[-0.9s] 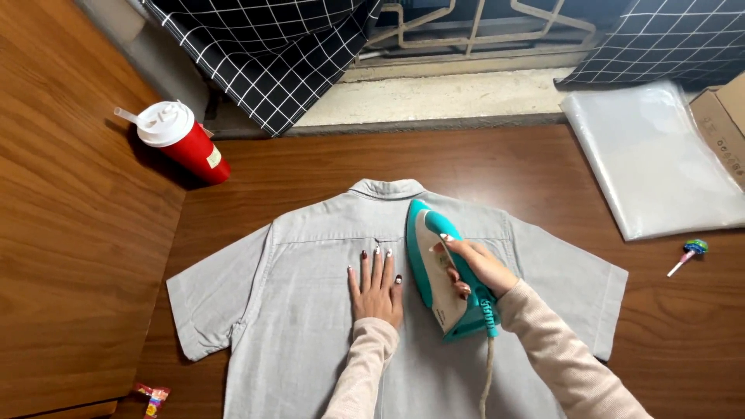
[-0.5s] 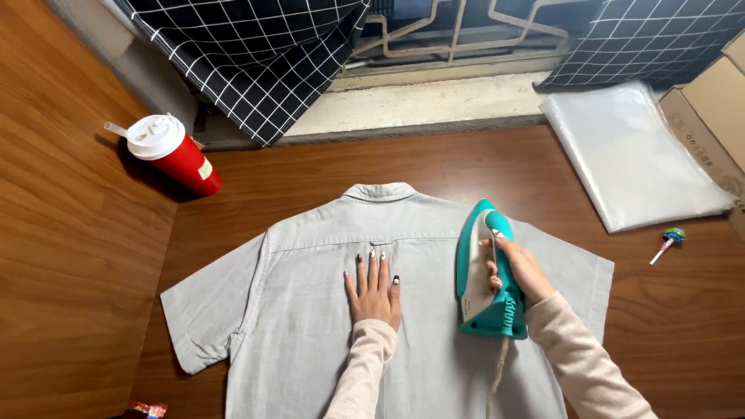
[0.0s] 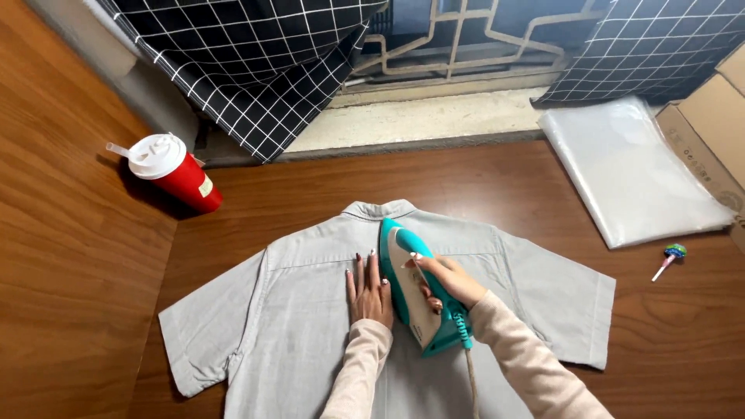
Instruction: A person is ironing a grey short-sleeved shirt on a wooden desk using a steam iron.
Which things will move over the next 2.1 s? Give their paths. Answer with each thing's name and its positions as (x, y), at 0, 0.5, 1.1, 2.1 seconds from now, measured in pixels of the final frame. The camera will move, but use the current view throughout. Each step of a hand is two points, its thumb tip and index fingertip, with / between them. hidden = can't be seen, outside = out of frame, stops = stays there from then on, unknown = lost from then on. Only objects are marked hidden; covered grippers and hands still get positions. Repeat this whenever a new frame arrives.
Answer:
teal and white steam iron: (420, 289) (478, 282) (416, 285) (450, 290)
left hand: (384, 280)/(375, 254) (394, 280)/(385, 258) (381, 284)/(357, 257) (387, 281)/(375, 254)
right hand: (411, 256)/(408, 267) (480, 244)/(470, 256) (411, 254)/(399, 266) (454, 255)/(440, 264)

